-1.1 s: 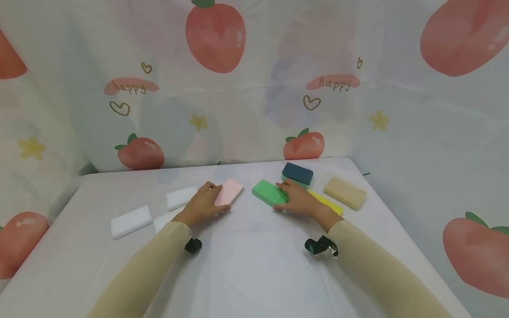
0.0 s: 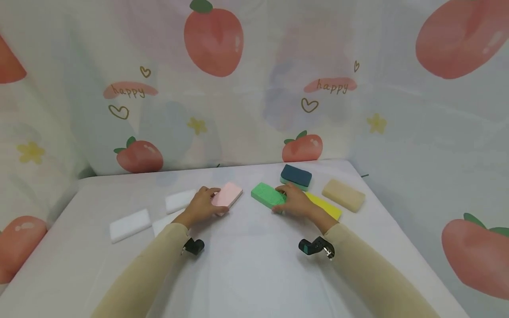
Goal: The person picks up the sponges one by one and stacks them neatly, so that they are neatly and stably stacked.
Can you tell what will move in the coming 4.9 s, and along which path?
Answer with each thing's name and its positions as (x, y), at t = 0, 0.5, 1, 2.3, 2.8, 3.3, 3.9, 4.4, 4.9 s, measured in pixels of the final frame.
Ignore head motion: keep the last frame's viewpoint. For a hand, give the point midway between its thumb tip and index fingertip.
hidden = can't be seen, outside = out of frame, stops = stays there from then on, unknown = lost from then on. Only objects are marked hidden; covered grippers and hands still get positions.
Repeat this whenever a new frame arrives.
pink sponge: (227, 197) (228, 200) (231, 204) (243, 211) stops
left hand: (234, 200) (235, 201) (238, 205) (250, 211) (255, 212) (254, 211) (249, 212) stops

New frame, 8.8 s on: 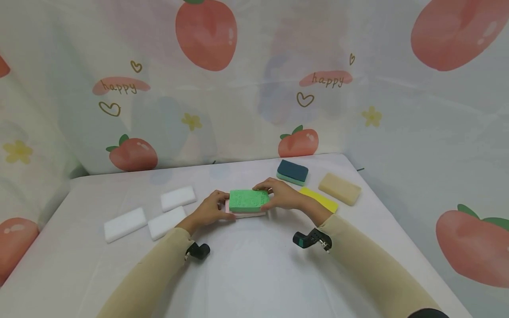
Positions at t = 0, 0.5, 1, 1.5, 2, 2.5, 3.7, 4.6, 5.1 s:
right hand: (265, 199) (263, 200) (261, 200) (261, 201) (261, 201) (261, 202) (261, 202) (276, 199) (306, 193)

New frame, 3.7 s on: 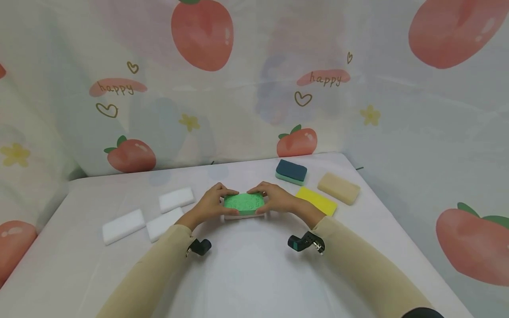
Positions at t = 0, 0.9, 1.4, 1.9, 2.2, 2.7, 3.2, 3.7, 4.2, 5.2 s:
right hand: (260, 202) (275, 199) (304, 193) (325, 198) (327, 201) (328, 205) (328, 205) (327, 205) stops

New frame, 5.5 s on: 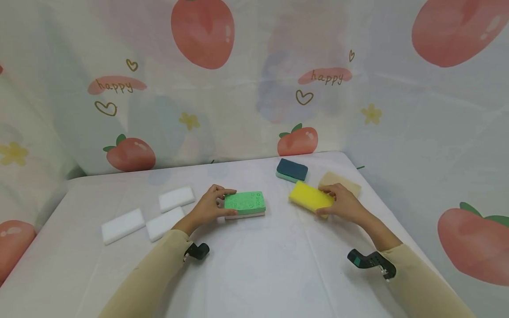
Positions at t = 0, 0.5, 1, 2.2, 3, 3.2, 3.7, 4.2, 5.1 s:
yellow sponge: (311, 198) (307, 193) (300, 188) (282, 185) (269, 186) (266, 186) (259, 188) (255, 189) (249, 193)
right hand: (325, 199) (321, 195) (315, 190) (297, 187) (285, 188) (281, 188) (275, 189) (271, 190) (265, 192)

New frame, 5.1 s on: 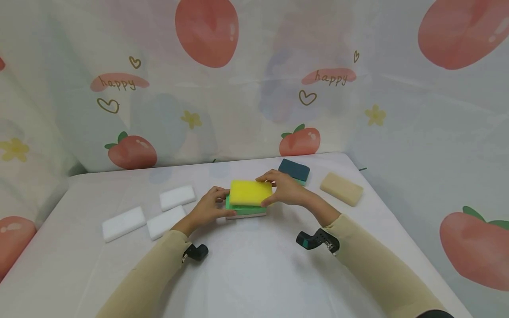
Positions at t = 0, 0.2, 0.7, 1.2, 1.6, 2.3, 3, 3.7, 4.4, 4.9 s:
right hand: (267, 192) (265, 193) (263, 194) (262, 196) (262, 196) (262, 197) (261, 197) (266, 196) (297, 182) (333, 178)

